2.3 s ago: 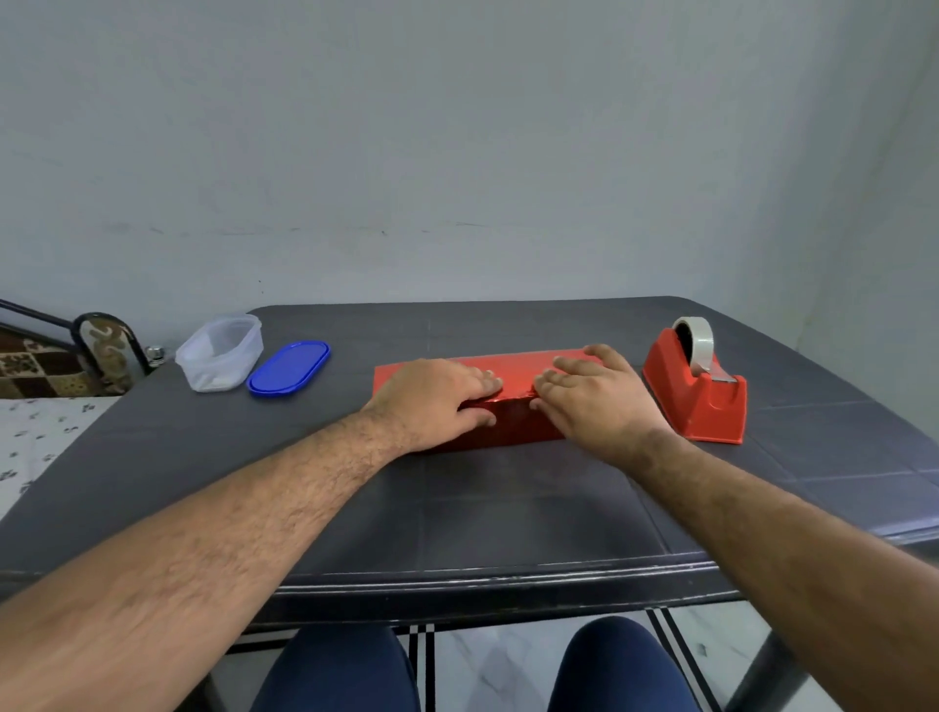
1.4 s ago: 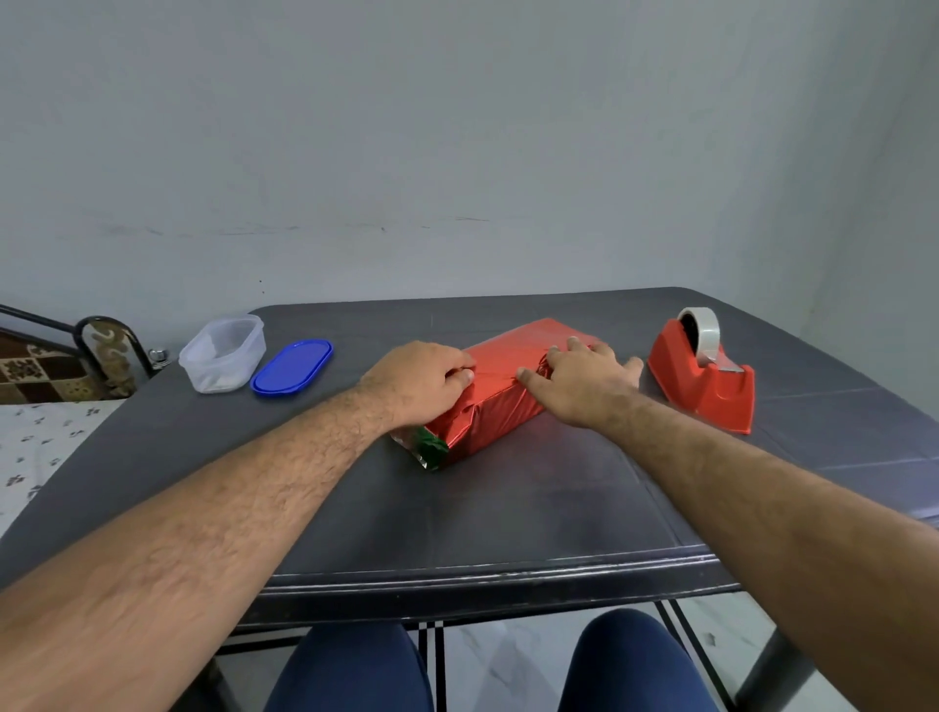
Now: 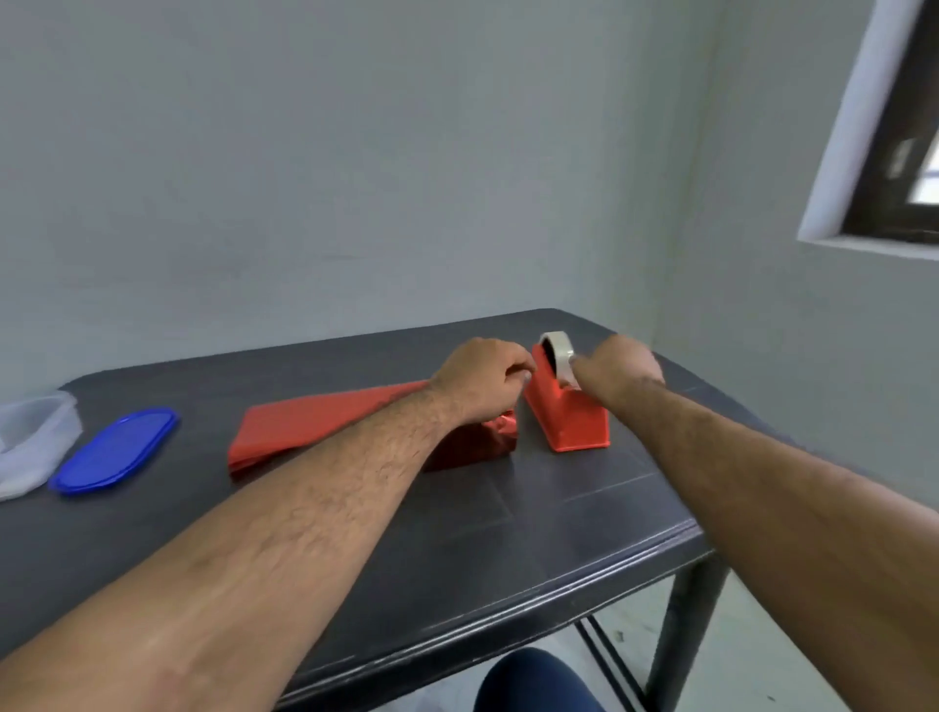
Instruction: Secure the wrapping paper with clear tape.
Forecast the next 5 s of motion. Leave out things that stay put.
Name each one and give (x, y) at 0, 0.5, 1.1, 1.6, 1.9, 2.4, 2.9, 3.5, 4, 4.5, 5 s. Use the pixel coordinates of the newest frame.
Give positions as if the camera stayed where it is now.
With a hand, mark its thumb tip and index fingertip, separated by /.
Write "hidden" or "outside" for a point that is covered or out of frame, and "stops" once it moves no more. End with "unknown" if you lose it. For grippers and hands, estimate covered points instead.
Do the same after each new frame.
piece of clear tape: hidden (585, 383) (587, 394) (554, 354) (423, 316) (274, 358) (303, 380) (312, 429) (322, 443) (321, 440) (314, 445)
left hand: (524, 372)/(533, 370) (592, 410)/(565, 389) (590, 421)/(568, 398) (530, 378)/(547, 366) (418, 338)/(417, 338) (267, 372)/(266, 375) (286, 383)/(288, 396) (287, 432)/(287, 437) (300, 437)/(296, 442) (302, 440)/(297, 443) (304, 444)/(290, 431)
right hand: (576, 364)/(593, 374) (586, 378)/(587, 373) (582, 397)/(589, 395) (557, 359)/(568, 359) (425, 329)/(437, 328) (283, 356)/(279, 355) (306, 354)/(345, 388) (375, 438)/(356, 426) (346, 423)/(361, 433) (325, 432)/(366, 429) (330, 437)/(364, 428)

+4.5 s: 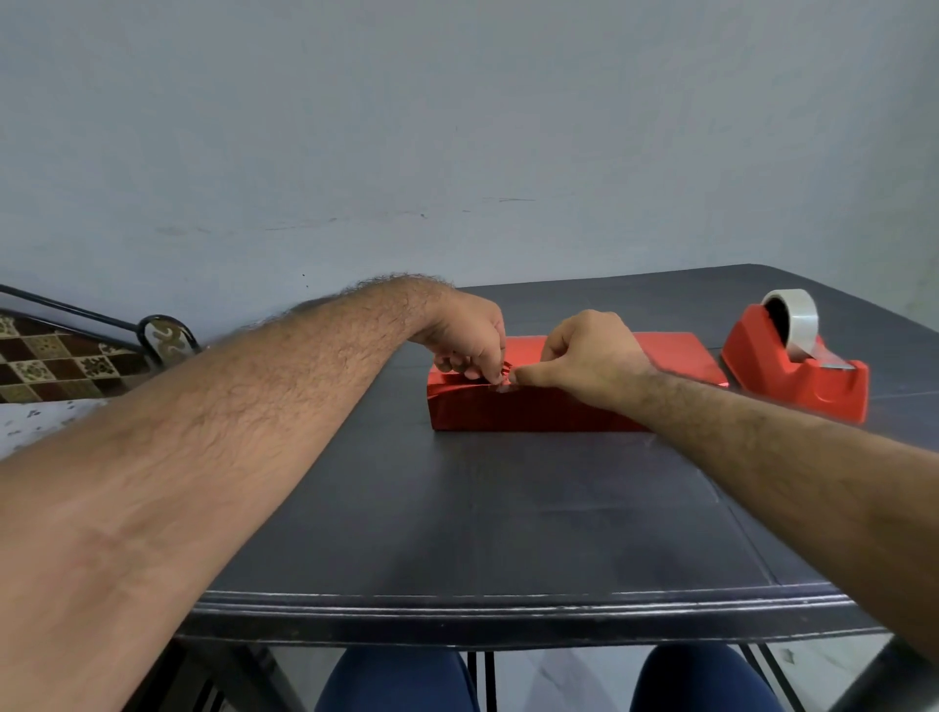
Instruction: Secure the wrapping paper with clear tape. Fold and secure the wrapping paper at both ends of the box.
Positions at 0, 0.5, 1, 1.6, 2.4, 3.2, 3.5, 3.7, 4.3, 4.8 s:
box wrapped in red foil paper: (572, 386) (570, 388) (571, 388) (571, 388) (555, 379) (536, 279) (544, 315) (534, 329) stops
left hand: (489, 380)/(485, 381) (492, 384)/(483, 369) (510, 390)/(506, 369) (497, 399)/(500, 366) (452, 300)/(410, 280) (562, 334)/(539, 292) (566, 389)/(500, 302) (552, 397)/(496, 322) (533, 318)/(490, 275) (458, 240)/(469, 221)
right hand: (513, 375)/(552, 378) (517, 380)/(551, 376) (517, 384)/(551, 378) (512, 393)/(510, 366) (543, 414)/(531, 323) (596, 212)/(558, 247) (594, 236)/(554, 279) (587, 264)/(559, 300) (577, 238)/(571, 254) (629, 207)/(589, 218)

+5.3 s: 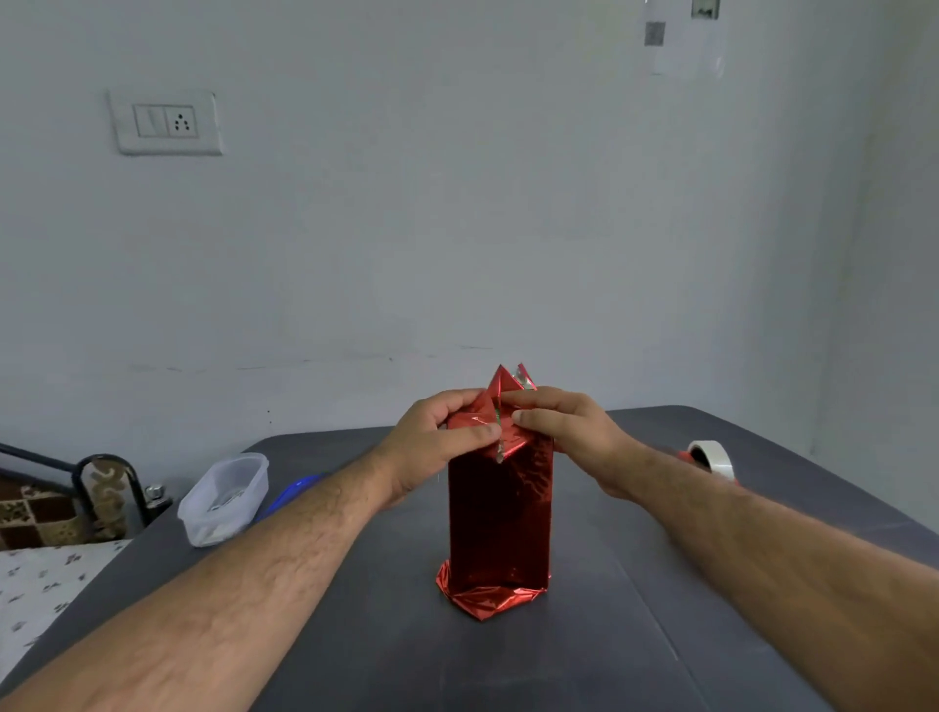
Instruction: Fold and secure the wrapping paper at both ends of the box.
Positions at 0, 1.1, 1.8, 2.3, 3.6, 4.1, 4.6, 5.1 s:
piece of clear tape: hidden hidden hidden (740, 505) (756, 535) (753, 529) (753, 529) (744, 523)
left hand: (495, 430)/(495, 398) (502, 448)/(490, 395) (571, 411)/(580, 404) (727, 528)/(716, 505) (728, 523)/(709, 499) (727, 525)/(715, 501) (730, 525)/(714, 501) (692, 520)/(697, 505)
right hand: (513, 420)/(502, 402) (503, 445)/(489, 397) (637, 403)/(639, 415) (760, 510)/(772, 501) (763, 538)/(775, 542) (750, 549)/(759, 533) (761, 545)/(757, 536) (759, 535)/(783, 521)

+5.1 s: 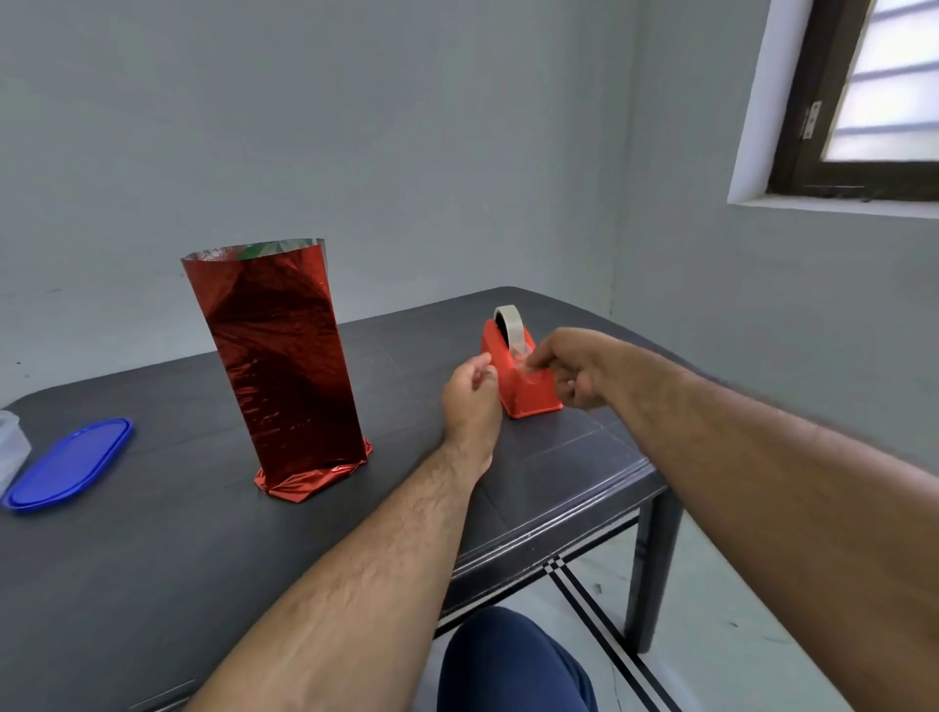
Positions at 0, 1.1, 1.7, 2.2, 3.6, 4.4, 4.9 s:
box wrapped in red foil paper: (283, 370) (283, 370) (283, 370) (286, 370) (290, 391) stops
piece of clear tape: (522, 364) (252, 134) (138, 199) (143, 256) (162, 202) (271, 278) (272, 299)
left hand: (490, 373)/(495, 361) (245, 150)/(240, 134) (115, 198)/(120, 192) (210, 296)/(152, 259) (238, 297)/(180, 208) (264, 278)/(255, 290) (264, 308)/(249, 302)
right hand: (534, 371)/(547, 355) (253, 146)/(245, 133) (359, 147)/(356, 180) (320, 272)/(311, 279) (272, 339)/(252, 288) (276, 346)/(260, 294) (278, 347)/(257, 298)

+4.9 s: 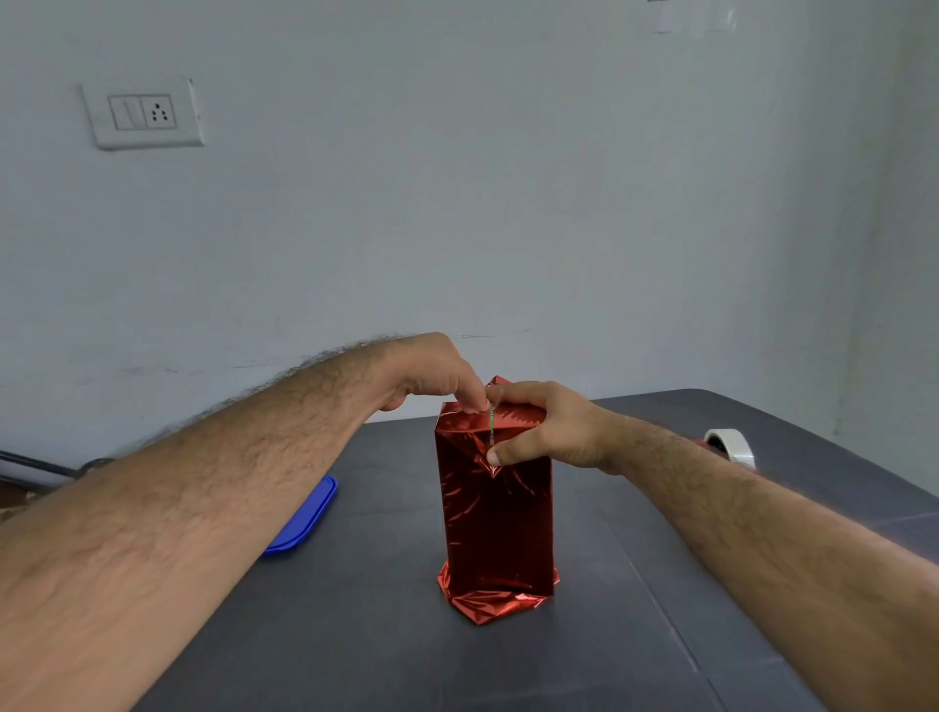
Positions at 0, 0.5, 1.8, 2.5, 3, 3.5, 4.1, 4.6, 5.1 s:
piece of clear tape: hidden hidden hidden hidden hidden (772, 500) (776, 506) (790, 594) (741, 447)
left hand: (483, 415)/(472, 409) (493, 406)/(453, 396) (466, 447)/(461, 405) (486, 386)/(482, 360) (710, 491)/(713, 476) (760, 522)/(750, 507) (765, 523)/(743, 499) (754, 525)/(732, 498) (743, 456)/(749, 464)
right hand: (491, 458)/(476, 402) (493, 457)/(480, 405) (513, 438)/(522, 399) (558, 380)/(566, 373) (775, 476)/(789, 490) (772, 503)/(789, 505) (802, 523)/(803, 512) (776, 580)/(782, 563) (742, 467)/(752, 462)

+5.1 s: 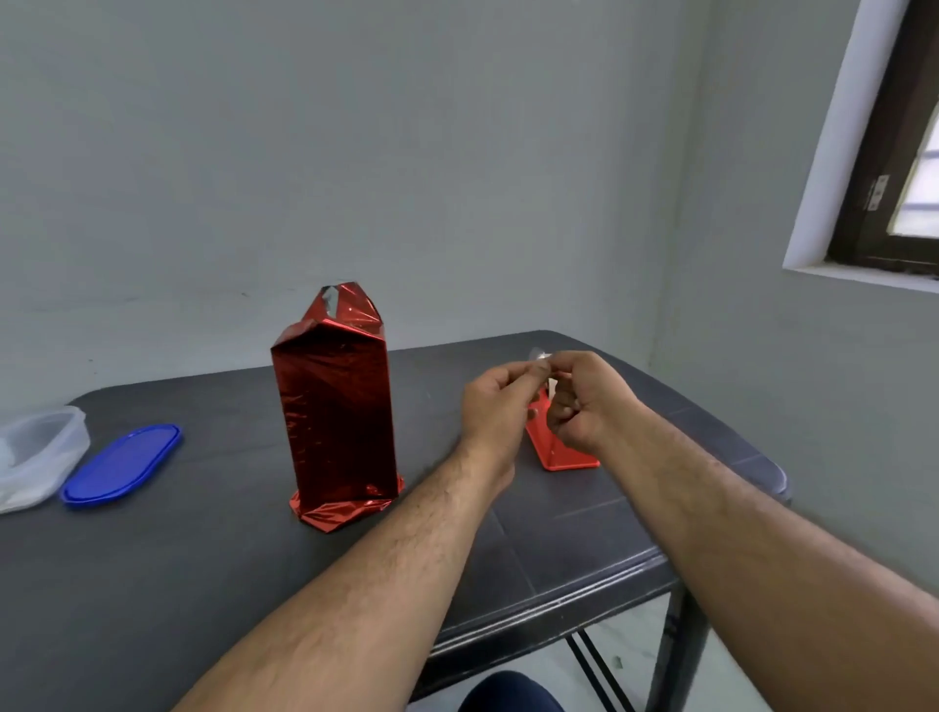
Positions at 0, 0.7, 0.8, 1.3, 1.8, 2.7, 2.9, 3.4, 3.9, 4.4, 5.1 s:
box wrapped in red foil paper: (337, 411) (337, 411) (337, 411) (332, 417) (342, 413) (352, 423) stops
piece of clear tape: (540, 358) (338, 252) (278, 235) (277, 287) (272, 273) (269, 287) (288, 316) (298, 331) (306, 339) stops
left hand: (540, 365)/(546, 371) (330, 252)/(336, 262) (265, 242)/(274, 244) (278, 327)/(276, 286) (298, 330)/(270, 272) (258, 280)/(268, 285) (283, 305)/(287, 317) (291, 333)/(288, 332) (295, 337)/(286, 329) (298, 342)/(231, 357) (286, 315)/(297, 389)
right hand: (540, 374)/(547, 368) (358, 228)/(387, 259) (339, 231)/(365, 246) (300, 343)/(302, 309) (317, 302)/(327, 306) (323, 336)/(345, 294) (323, 336)/(339, 297) (326, 341)/(344, 306) (322, 342)/(344, 305) (329, 340)/(349, 306) (330, 340)/(354, 306)

